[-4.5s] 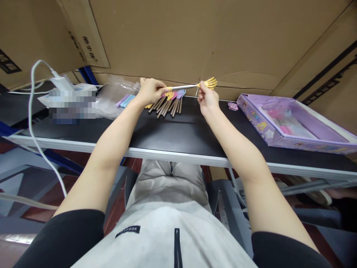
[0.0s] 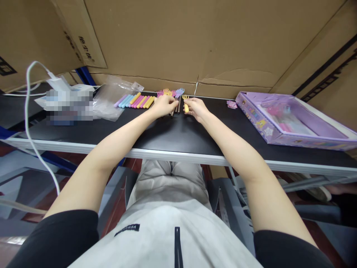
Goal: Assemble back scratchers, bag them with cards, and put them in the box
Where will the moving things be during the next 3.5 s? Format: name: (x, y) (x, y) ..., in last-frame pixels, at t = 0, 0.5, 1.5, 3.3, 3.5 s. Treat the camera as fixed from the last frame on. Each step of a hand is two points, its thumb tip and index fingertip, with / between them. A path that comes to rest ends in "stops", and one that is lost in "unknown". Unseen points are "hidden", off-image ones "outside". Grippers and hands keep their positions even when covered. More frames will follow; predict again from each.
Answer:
yellow telescopic back scratcher: (186, 105) (197, 107) (201, 108) stops
left hand: (178, 102)/(174, 109) (173, 105)/(169, 110) (174, 108)/(171, 113) (161, 97)/(159, 103) (163, 98)/(159, 104)
right hand: (184, 101)/(184, 101) (195, 109)/(193, 107) (201, 114)/(202, 113) (199, 112)/(202, 106) (198, 109)/(204, 104)

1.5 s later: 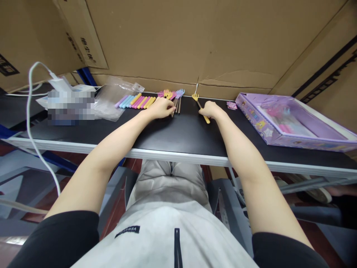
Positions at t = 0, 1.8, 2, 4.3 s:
left hand: (174, 109)/(171, 114) (161, 98)/(159, 104) (163, 99)/(159, 105) (156, 72)/(152, 72)
right hand: (201, 114)/(202, 114) (199, 113)/(202, 107) (198, 110)/(204, 105) (174, 93)/(176, 101)

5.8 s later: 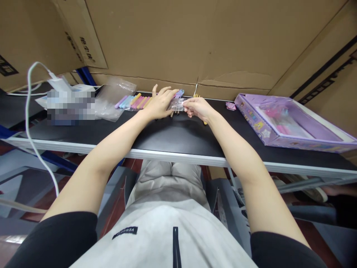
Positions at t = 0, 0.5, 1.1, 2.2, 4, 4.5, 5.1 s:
yellow telescopic back scratcher: (201, 109) (201, 109) hidden (202, 109) hidden (185, 102) (171, 107)
long clear plastic bag: (156, 104) (155, 109) (151, 103) (152, 105) (148, 102) (149, 103) (151, 104)
left hand: (177, 110)/(180, 94) (171, 108)/(175, 106) (168, 106)/(170, 105) (164, 107)/(167, 106) (162, 104)/(162, 102) (163, 106)/(162, 105) (160, 108)/(160, 106)
right hand: (177, 105)/(182, 105) (176, 108)/(183, 110) (178, 104)/(174, 102) (204, 115)/(203, 111) unknown

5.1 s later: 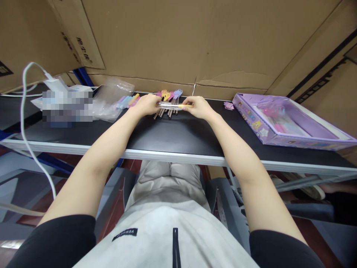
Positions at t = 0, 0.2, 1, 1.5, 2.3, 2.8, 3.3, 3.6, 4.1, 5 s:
yellow telescopic back scratcher: (169, 106) (165, 107) (160, 104) (159, 104) (154, 105) (157, 102) (176, 116) (179, 118) (179, 115) (177, 102)
long clear plastic bag: (149, 104) (147, 105) (148, 104) (150, 104) (150, 105) (155, 97) (179, 113) (181, 116) (182, 113) (181, 101)
left hand: (158, 108)/(158, 107) (159, 109)/(161, 108) (159, 106)/(159, 106) (160, 106)/(161, 106) (161, 110)/(162, 108) (164, 104)/(171, 102) (185, 117)/(192, 112) (184, 117)/(193, 112) (184, 116)/(192, 107) (172, 108)/(181, 99)
right hand: (180, 107)/(181, 107) (176, 110)/(179, 110) (185, 106)/(188, 107) (183, 106)/(184, 105) (179, 109)/(182, 109) (167, 119)/(179, 118) (179, 94)/(180, 103) (182, 104)/(180, 105) (183, 97)/(184, 100) (184, 95)/(186, 96)

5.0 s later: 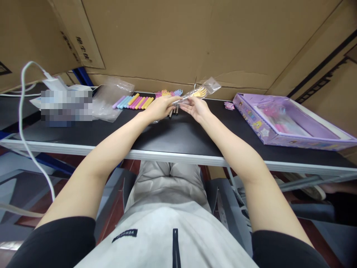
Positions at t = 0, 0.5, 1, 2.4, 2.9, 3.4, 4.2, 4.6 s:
yellow telescopic back scratcher: (177, 102) (166, 101) (161, 106) stops
long clear plastic bag: (182, 101) (170, 100) (164, 105) stops
small purple printed card: (229, 106) (229, 106) (229, 106) (229, 106) (223, 105) (221, 102) (218, 98) (218, 95)
left hand: (172, 108)/(182, 99) (161, 103)/(169, 98) (161, 108)/(165, 104) (159, 96)/(162, 98) (159, 96)/(163, 98) (159, 97)/(163, 99) (160, 99)/(165, 101) (160, 101)/(165, 103)
right hand: (184, 94)/(186, 95) (183, 100)/(185, 99) (184, 109)/(185, 106) (220, 105)/(228, 105) (218, 105)/(230, 102) unknown

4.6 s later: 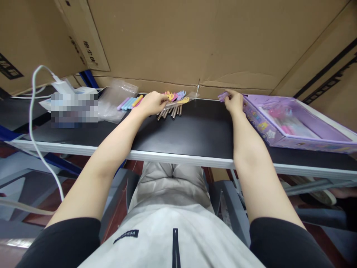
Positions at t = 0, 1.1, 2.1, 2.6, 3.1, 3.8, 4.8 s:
yellow telescopic back scratcher: (163, 107) (163, 109) (161, 108) (157, 110) (155, 110) (151, 111) (150, 111)
long clear plastic bag: (167, 106) (166, 107) (165, 108) (161, 110) (159, 110) (155, 111) (155, 111)
small purple printed card: (223, 97) (201, 93) (204, 96) (197, 98) (193, 97) (191, 93) (196, 94)
left hand: (165, 103)/(169, 105) (167, 97)/(173, 93) (190, 98)/(186, 94) (186, 101)/(187, 99) unknown
right hand: (225, 97)/(224, 90) (201, 91)/(201, 91) (206, 97)/(208, 97) (200, 99)/(202, 98) (196, 99)/(198, 99) (192, 95)/(196, 95) (198, 96)/(200, 96)

